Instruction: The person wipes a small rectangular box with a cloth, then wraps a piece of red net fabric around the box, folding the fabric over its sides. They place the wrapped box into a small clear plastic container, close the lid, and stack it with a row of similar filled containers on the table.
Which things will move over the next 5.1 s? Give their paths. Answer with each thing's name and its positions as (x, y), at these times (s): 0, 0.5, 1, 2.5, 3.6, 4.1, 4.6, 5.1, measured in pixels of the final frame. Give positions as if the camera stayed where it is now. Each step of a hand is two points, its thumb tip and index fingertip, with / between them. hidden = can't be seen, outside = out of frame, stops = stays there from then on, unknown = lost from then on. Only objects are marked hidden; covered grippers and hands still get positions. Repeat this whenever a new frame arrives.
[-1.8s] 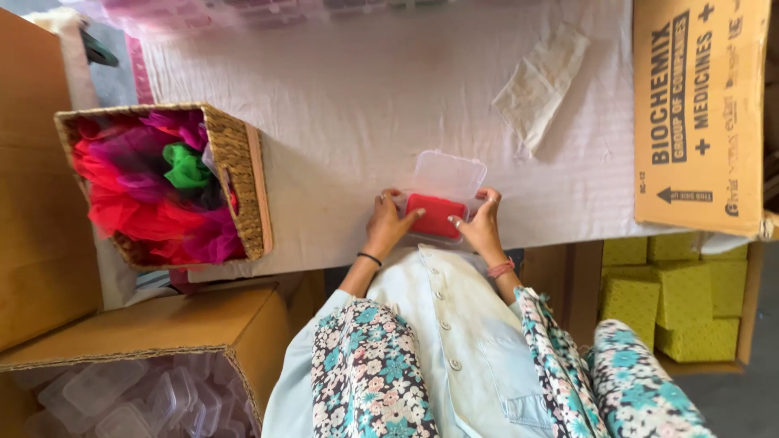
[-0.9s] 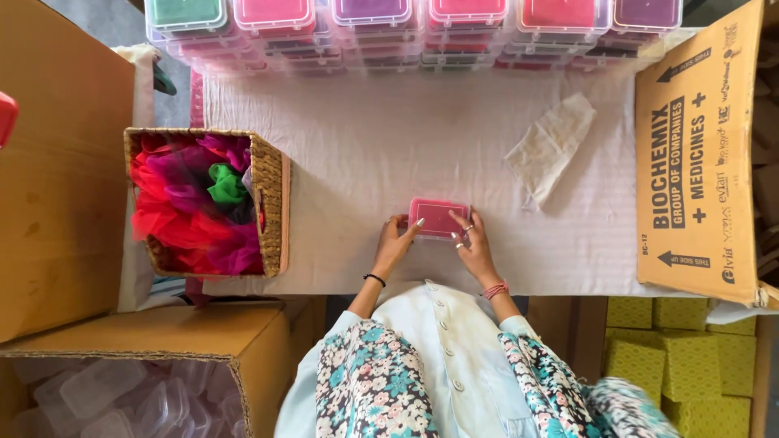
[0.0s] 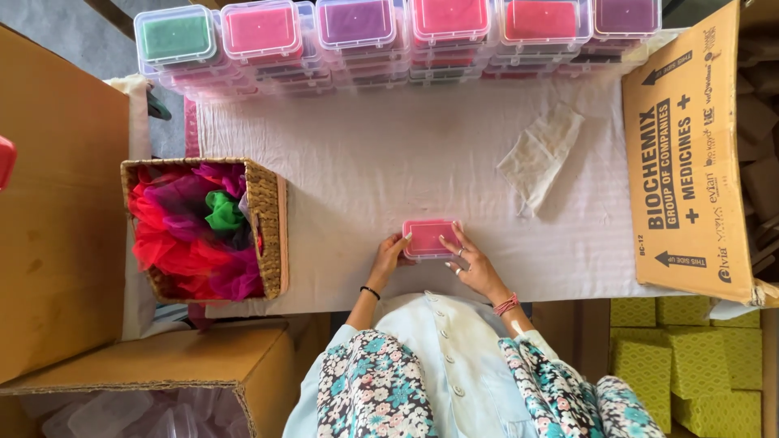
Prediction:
clear plastic container with red-wrapped box: (432, 238) (431, 240) (434, 229) (537, 15) (631, 8) (627, 3) (608, 20) (608, 20)
left hand: (407, 237)/(413, 237) (408, 235)/(412, 237) (387, 225)/(411, 231) (381, 224)/(408, 230) (383, 220)/(408, 224) (382, 220)/(409, 225) (383, 221)/(409, 226) (382, 226)/(399, 226)
right hand: (448, 267)/(439, 238) (449, 264)/(440, 240) (456, 249)/(450, 230) (562, 36)/(556, 21) (651, 33)/(654, 10) (648, 30)/(651, 9) (528, 254)/(540, 240) (702, 241)/(710, 231)

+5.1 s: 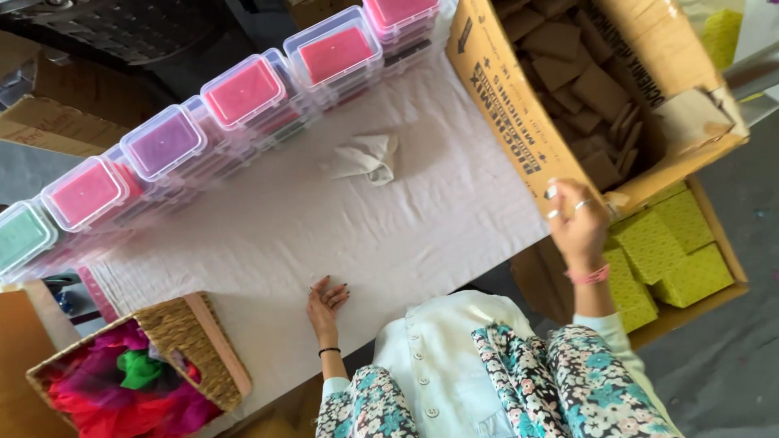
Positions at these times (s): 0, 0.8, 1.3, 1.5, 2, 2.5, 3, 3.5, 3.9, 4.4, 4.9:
white wiping cloth: (364, 158) (364, 158) (364, 158) (364, 158) (364, 158) (364, 158) (364, 158) (387, 155) (340, 269) (345, 283) (335, 293)
small brown rectangular box: hidden (585, 66) (545, 45) (550, 47) (598, 54) (392, 258) (338, 256) (337, 254) (323, 252) (334, 262) (322, 278)
small brown rectangular box: hidden hidden hidden hidden (574, 47) (389, 246) (354, 235) (360, 234) stops
left hand: (310, 287)/(329, 277) (340, 310)/(347, 302) (349, 318)/(354, 310) (352, 318)/(358, 311) (346, 317)/(353, 310) (347, 326)/(357, 318) (335, 332)/(347, 326) (363, 264)/(321, 246) (313, 260)/(315, 237) (317, 275)/(343, 256) (309, 298)/(330, 271)
right hand: (557, 190)/(556, 181) (585, 87)/(599, 45) (540, 68)/(565, 21) (546, 70)/(577, 32) (584, 78)/(610, 55) (389, 263)/(391, 255) (345, 258)/(362, 235) (387, 180)/(400, 163) (344, 281)/(335, 268) (336, 333)/(318, 301) (337, 331)/(316, 320)

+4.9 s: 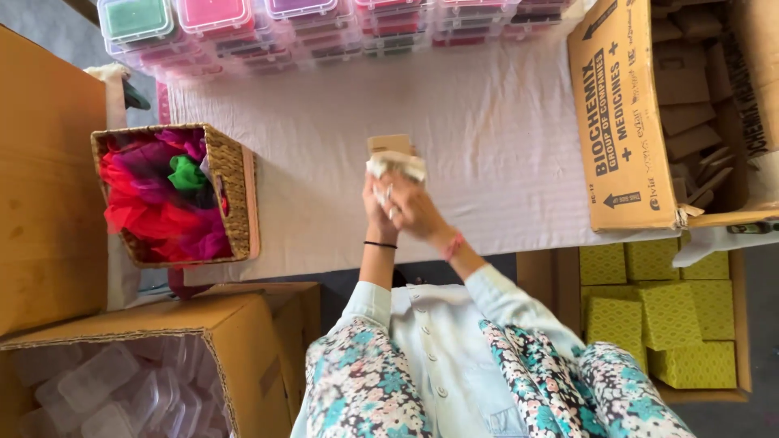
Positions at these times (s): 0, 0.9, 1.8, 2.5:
white wiping cloth: (398, 167) (409, 156) (393, 97) (382, 135)
small brown rectangular box: (389, 156) (412, 185) (384, 106) (367, 129)
left hand: (370, 167)/(398, 154) (401, 173)/(418, 167) (365, 109)/(400, 94) (346, 128)/(377, 113)
right hand: (384, 199)/(372, 180) (420, 172)/(405, 154) (394, 132)/(380, 98) (376, 170)/(359, 138)

